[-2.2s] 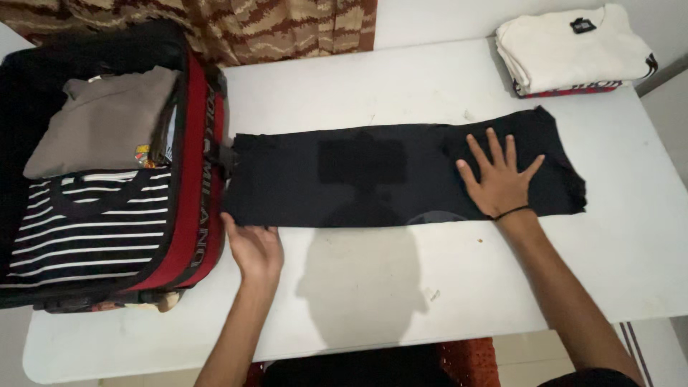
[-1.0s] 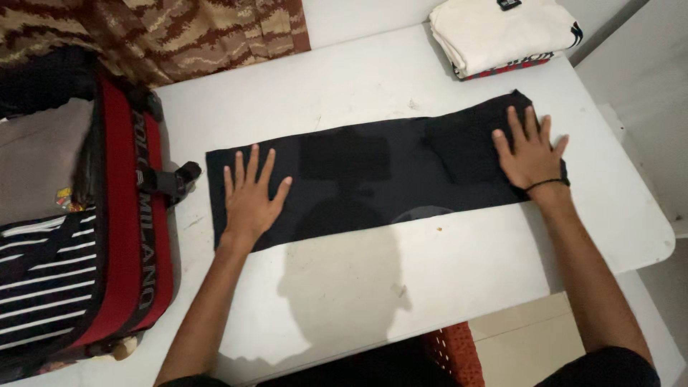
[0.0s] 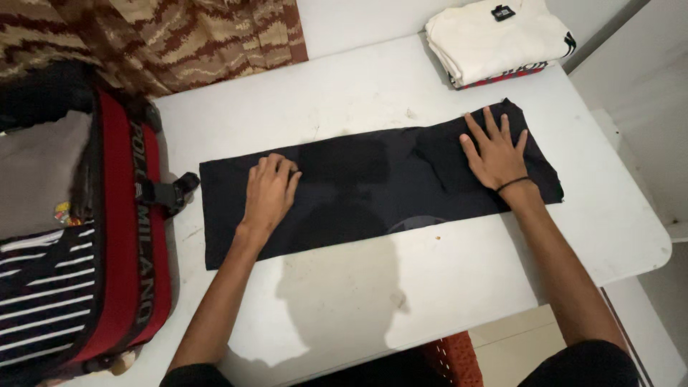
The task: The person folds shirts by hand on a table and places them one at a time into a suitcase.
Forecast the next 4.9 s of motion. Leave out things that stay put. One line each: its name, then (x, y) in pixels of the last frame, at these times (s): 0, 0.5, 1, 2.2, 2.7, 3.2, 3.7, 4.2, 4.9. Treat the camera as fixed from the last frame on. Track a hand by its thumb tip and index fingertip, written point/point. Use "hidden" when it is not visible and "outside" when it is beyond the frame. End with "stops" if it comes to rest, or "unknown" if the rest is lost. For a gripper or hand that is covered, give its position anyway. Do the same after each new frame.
dark navy Boston T-shirt: (382, 182) (386, 185) (379, 183) (380, 185) (375, 188) (374, 187) (377, 193) (383, 189) (418, 176)
left hand: (299, 174)/(295, 167) (274, 169)/(261, 172) (248, 153)/(232, 161) (274, 181)/(259, 150) (232, 172)/(201, 150) (223, 188)/(193, 173) (217, 184)/(204, 158) (283, 202)/(256, 147) (324, 244)/(314, 194)
right hand: (462, 139)/(468, 115) (465, 145)/(472, 120) (466, 141)/(473, 118) (358, 179)/(362, 148) (360, 180)/(362, 149) (351, 176)/(360, 145) (241, 186)/(244, 171) (273, 156)/(266, 156) (351, 168)/(351, 137)

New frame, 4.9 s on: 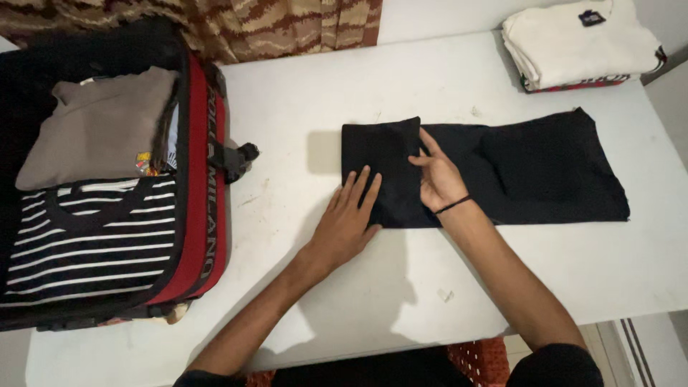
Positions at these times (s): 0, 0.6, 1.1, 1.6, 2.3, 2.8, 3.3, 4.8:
dark navy Boston T-shirt: (484, 174) (483, 175) (481, 172) (476, 169) (506, 162) (502, 167) (501, 169) (458, 177)
left hand: (379, 229)/(378, 179) (368, 235)/(371, 216) (366, 229)/(361, 220) (354, 183)/(335, 164) (425, 156)/(422, 126) (453, 178)/(455, 143) (442, 229)/(454, 196) (398, 159)/(390, 153)
right hand: (412, 159)/(413, 129) (416, 193)/(438, 148) (427, 206)/(430, 163) (381, 177)/(402, 142) (456, 128)/(420, 119) (500, 152)/(502, 135) (477, 206)/(501, 164) (431, 189)/(435, 162)

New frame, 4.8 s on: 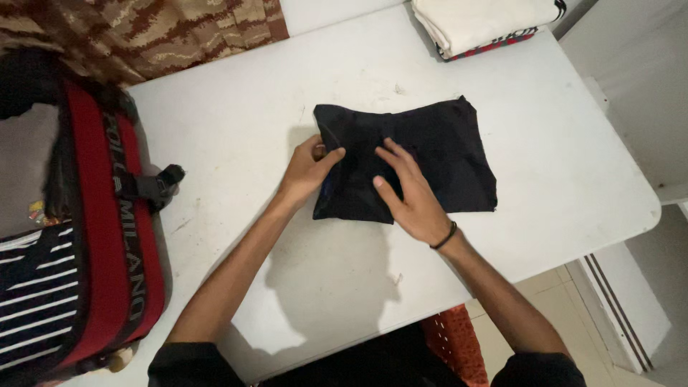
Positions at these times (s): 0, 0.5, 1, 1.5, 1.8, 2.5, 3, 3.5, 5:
dark navy Boston T-shirt: (406, 161) (439, 155) (442, 159) (430, 165) (427, 166) (434, 163) (431, 162) (435, 157) (393, 160)
left hand: (344, 151)/(337, 143) (427, 126)/(409, 99) (425, 114)/(427, 88) (378, 169)/(374, 145) (390, 146)/(375, 125) (397, 117)/(394, 98) (420, 159)/(416, 124) (410, 161)/(396, 118) (384, 154)/(384, 122)
right hand: (376, 181)/(380, 150) (442, 166)/(453, 127) (467, 192)/(492, 147) (480, 155)/(502, 141) (478, 143)/(484, 145) (485, 143)/(502, 126) (445, 152)/(462, 126) (461, 162)/(490, 128) (401, 152)/(414, 121)

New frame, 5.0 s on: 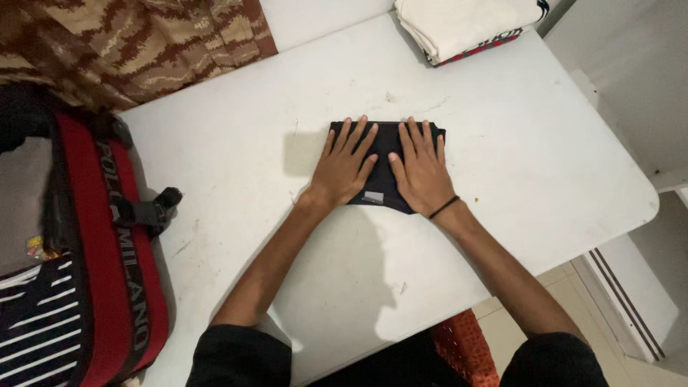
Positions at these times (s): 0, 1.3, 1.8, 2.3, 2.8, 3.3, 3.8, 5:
dark navy Boston T-shirt: (384, 164) (364, 179) (349, 184) (351, 181) (347, 181) (342, 189) (327, 196) outside
left hand: (375, 159)/(373, 128) (324, 141)/(319, 119) (371, 241)/(350, 180) (343, 183)/(326, 144) (316, 187)/(284, 152) (306, 239)/(289, 207) (274, 221)/(272, 210) outside
right hand: (391, 157)/(403, 125) (379, 247)/(391, 183) (372, 178)/(365, 152) (356, 180)/(362, 146) (372, 165)/(384, 129) (370, 241)/(371, 206) (365, 220)/(366, 205) outside

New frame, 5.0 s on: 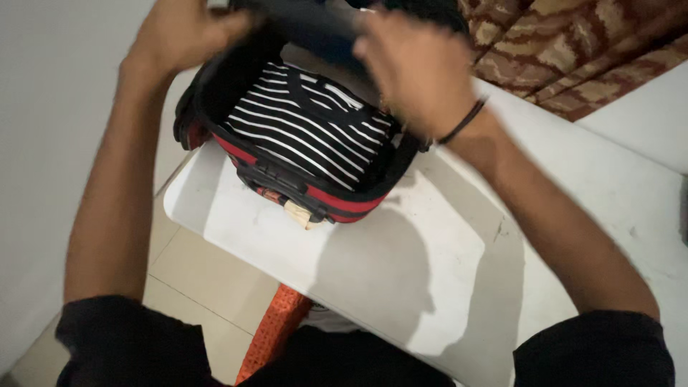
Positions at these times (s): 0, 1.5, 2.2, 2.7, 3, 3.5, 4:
dark navy Boston T-shirt: (312, 24) (297, 128) (298, 132) (298, 124) (299, 127) (277, 117) (277, 117)
left hand: (242, 43)/(247, 17) (297, 128)/(285, 67) (299, 101)/(310, 68) (277, 134)/(269, 80) (273, 148)/(244, 129) (436, 91)/(441, 38) (602, 172)/(636, 135)
right hand: (363, 55)/(368, 41) (309, 157)/(333, 85) (307, 112)/(326, 76) (328, 170)/(337, 128) (331, 179)/(340, 162) (504, 119)/(511, 103) (683, 192)/outside

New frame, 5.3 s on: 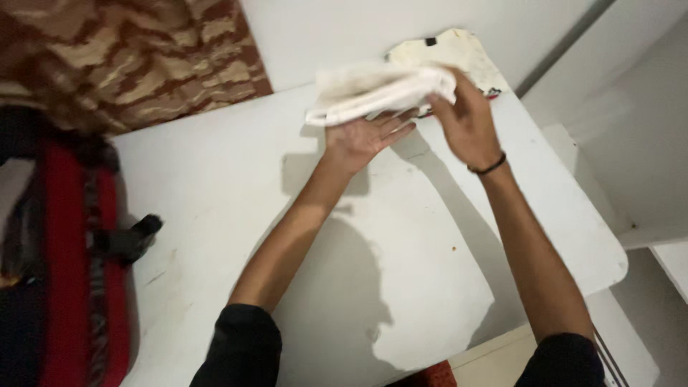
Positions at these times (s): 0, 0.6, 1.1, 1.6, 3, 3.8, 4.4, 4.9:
white T-shirt with small black patch: (378, 91) (196, 236) (170, 252) (159, 254) (139, 262) (149, 256) (128, 278) (206, 251)
left hand: (346, 92)/(392, 98) (194, 189)/(220, 177) (212, 205)/(201, 197) (214, 202)/(205, 188) (204, 197)/(207, 175) (247, 222)/(244, 209) (236, 230)/(229, 189) (240, 214)/(203, 184)
right hand: (428, 97)/(425, 67) (294, 243)/(275, 234) (221, 252)/(229, 221) (219, 245)/(224, 218) (221, 192)/(218, 177) (234, 184)/(243, 170) (256, 199)/(254, 179) (322, 182)/(323, 169)

